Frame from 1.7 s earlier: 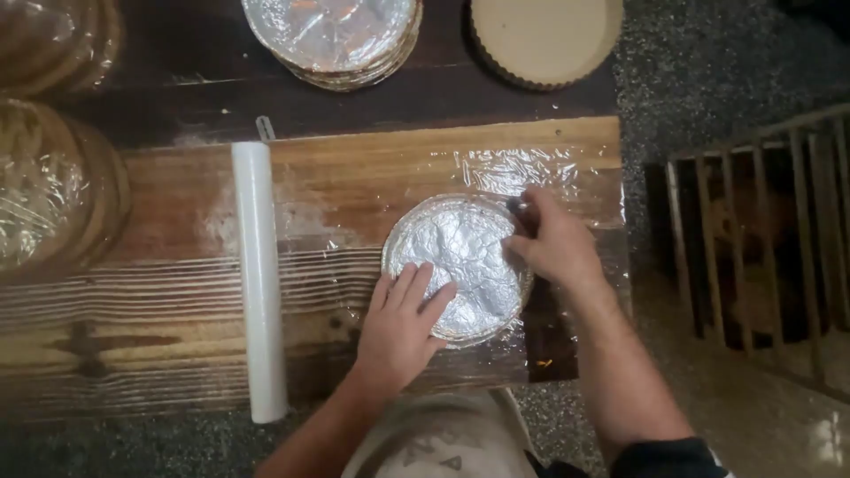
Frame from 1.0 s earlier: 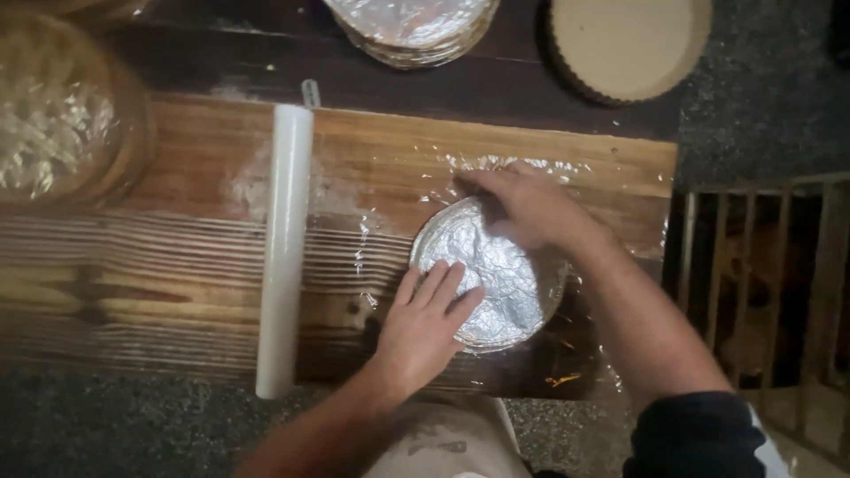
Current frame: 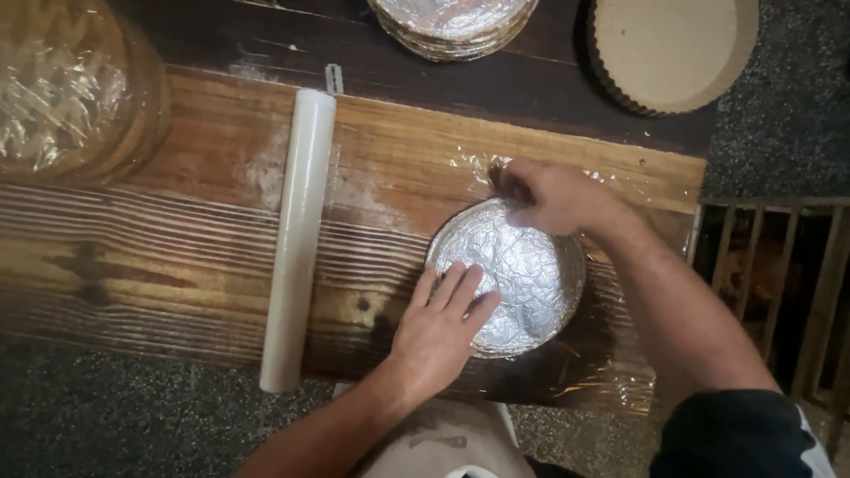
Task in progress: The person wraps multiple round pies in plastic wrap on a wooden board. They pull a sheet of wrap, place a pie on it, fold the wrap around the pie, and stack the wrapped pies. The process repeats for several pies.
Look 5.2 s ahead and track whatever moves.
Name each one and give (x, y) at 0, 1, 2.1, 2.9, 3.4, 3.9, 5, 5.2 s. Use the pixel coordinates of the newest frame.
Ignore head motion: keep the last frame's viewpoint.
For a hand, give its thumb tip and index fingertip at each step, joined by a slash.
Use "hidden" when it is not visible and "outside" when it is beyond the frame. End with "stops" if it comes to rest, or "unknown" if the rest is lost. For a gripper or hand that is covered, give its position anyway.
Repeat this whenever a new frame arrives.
foil pie tin: (507, 278) (509, 280) outside outside stops
brown paper pie liner: (675, 42) (675, 42) (675, 42) (676, 22) (676, 25) (523, 300) (519, 280) (519, 280)
roll of plastic wrap: (297, 240) (297, 240) (297, 240) (297, 240) (297, 240) (297, 240) (283, 247) (253, 247)
left hand: (469, 349)/(497, 296) (480, 353)/(499, 295) (227, 329)/(222, 297) (241, 340)/(251, 315) (285, 361)/(286, 325) (474, 314)/(447, 264) (304, 231)/(306, 194) (262, 234)/(268, 201)
right hand: (505, 224)/(507, 193) (582, 262)/(592, 266) (415, 30)/(435, 20) (597, 59)/(605, 51) (626, 51)/(618, 53) (606, 307)/(602, 303) (366, 133)/(388, 124) (322, 92)/(361, 88)

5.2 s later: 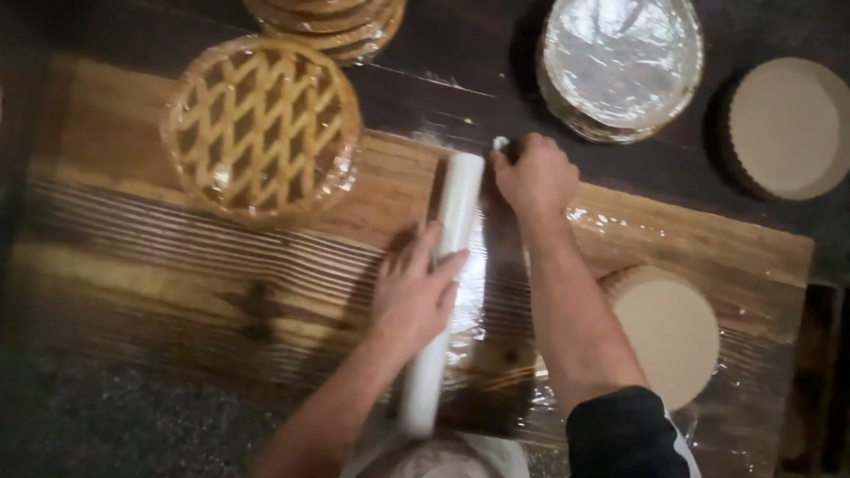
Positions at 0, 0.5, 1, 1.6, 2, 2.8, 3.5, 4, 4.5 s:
roll of plastic wrap: (441, 295) (428, 287) (424, 280) (413, 272) (418, 268) (424, 275) (385, 243) stops
razor blade: (501, 145) (538, 218) hidden hidden hidden (491, 152) stops
sheet of plastic wrap: (604, 252) (604, 252) (604, 252) (604, 252) (604, 252) (557, 319) (544, 279) (543, 304) (543, 304)
left hand: (455, 284)/(467, 254) (449, 275)/(443, 216) (442, 271)/(444, 212) (423, 266)/(434, 227) (427, 261)/(438, 226) (445, 285)/(419, 212) (437, 249)/(434, 195) (458, 243)/(495, 207) (424, 217)/(475, 182)
right hand: (495, 158)/(525, 157) (530, 226)/(541, 215) (501, 218)/(509, 218) (486, 242)/(490, 255) (470, 380)/(475, 386) (568, 236)/(546, 180) (521, 224)/(519, 181) (369, 361)/(394, 302) (443, 476)/(460, 472)

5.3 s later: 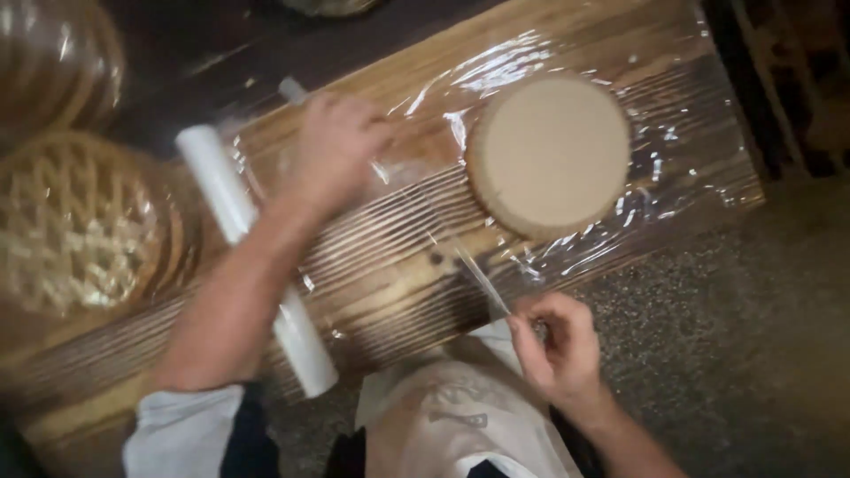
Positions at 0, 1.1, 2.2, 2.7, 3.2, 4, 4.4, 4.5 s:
diamond lattice pie: (475, 166) (475, 166) (475, 166) (475, 166) (475, 166) (537, 169) (552, 160) (551, 161)
brown paper pie liner: (551, 153) (551, 153) (551, 153) (551, 153) (551, 153) (540, 167) (552, 160) (552, 161)
sheet of plastic wrap: (558, 166) (585, 160) (583, 145) (529, 172) (536, 168) (525, 177) stops
left hand: (405, 161)/(392, 140) outside outside (470, 79)/(487, 90) (456, 97)/(463, 94) (573, 161)/(574, 133) (497, 76)/(487, 69) (504, 70)/(483, 50)
right hand: (512, 324)/(535, 308) (745, 187)/(745, 176) (801, 164)/(798, 166) (604, 267)/(591, 266) (660, 166)/(661, 164) (563, 110)/(552, 103) (567, 136)/(557, 107) (567, 137)/(558, 110)

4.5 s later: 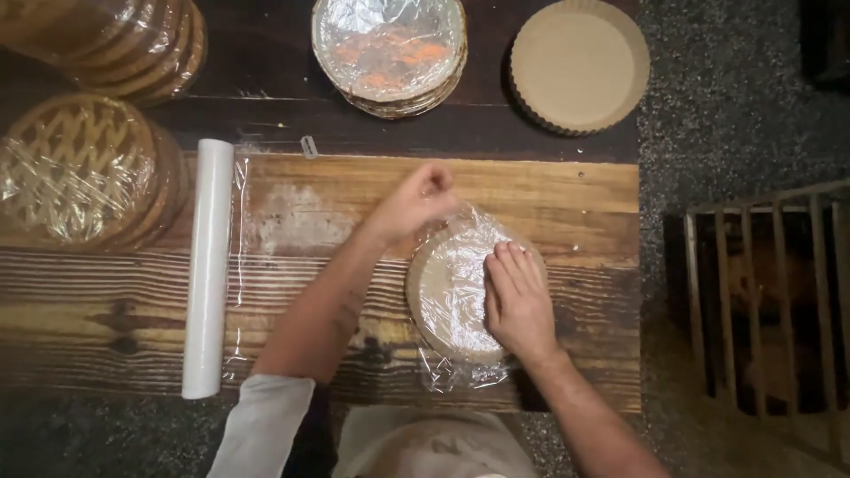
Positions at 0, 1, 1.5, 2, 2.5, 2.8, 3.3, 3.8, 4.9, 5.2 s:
diamond lattice pie: (474, 289) (476, 289) (472, 290) (475, 290) (468, 283) (474, 286) (477, 285) (489, 306) (43, 157) (43, 157)
sheet of plastic wrap: (471, 292) (476, 304) (474, 306) (473, 300) (465, 290) (471, 289) (476, 286) (491, 306) (43, 157) (43, 157)
left hand: (458, 206)/(452, 183) (502, 318)/(494, 260) (492, 365)/(493, 268) (447, 344)/(447, 313) (427, 364)/(434, 371) (462, 338)/(454, 328) (458, 273)/(412, 216) (414, 318)/(370, 256) outside (81, 422)/(65, 416)
right hand: (486, 278)/(486, 254) (543, 326)/(556, 319) (522, 358)/(523, 373) (494, 300)/(486, 294) (449, 395)/(442, 348) (461, 334)/(464, 333) (467, 301)/(506, 265) (453, 254)/(442, 250) (346, 254)/(345, 260) (240, 141)/(239, 135)

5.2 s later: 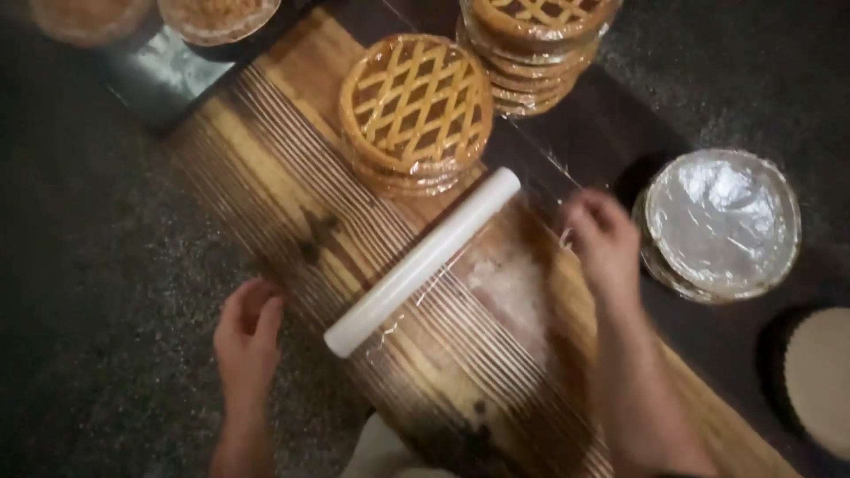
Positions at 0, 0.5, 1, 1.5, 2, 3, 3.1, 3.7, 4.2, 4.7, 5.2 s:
roll of plastic wrap: (422, 263) (422, 263) (422, 263) (422, 263) (426, 250) (458, 323) (490, 348) outside outside outside (581, 437)
square lattice pie with red filling: (538, 13) outside outside (414, 74) (411, 120) stops
left hand: (272, 301)/(261, 282) outside outside (346, 89)/(341, 68) (369, 354)/(333, 299) (434, 450)/(437, 451) outside outside outside outside (523, 401)/(513, 363)
right hand: (570, 211)/(569, 202) outside outside (466, 120)/(491, 100) (523, 166)/(535, 158) (574, 287)/(587, 263) (607, 315)/(617, 294) outside outside outside outside

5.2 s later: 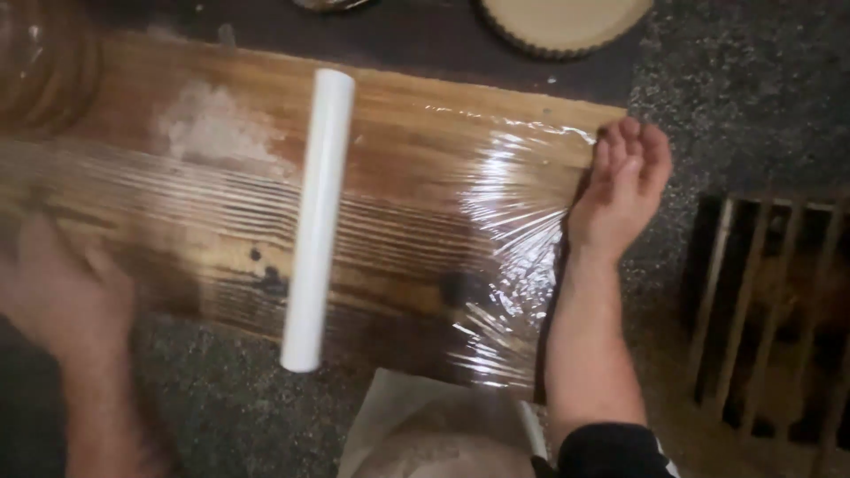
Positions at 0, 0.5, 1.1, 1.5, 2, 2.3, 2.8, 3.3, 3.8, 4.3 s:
roll of plastic wrap: (317, 220) (196, 196) (169, 176) (170, 182) (164, 212) stops
crumble pie in foil tin: outside outside outside outside outside outside outside (191, 183) (227, 188) (314, 193)
left hand: (129, 217)/(59, 188) (153, 207)/(125, 180) (173, 208)/(149, 170) (168, 214)/(160, 175) (96, 274)/(87, 238) outside outside/(12, 250) outside/(10, 161) (11, 173)/(40, 143) (159, 176)/(162, 151)
right hand: (636, 161)/(649, 138) (633, 151)/(643, 133) (676, 167)/(663, 137) (695, 205)/(656, 166) (453, 266)/(451, 268) (188, 320)/(196, 297) (80, 218)/(104, 201) (201, 149)/(215, 169) (185, 165)/(192, 159) (285, 199)/(289, 192)

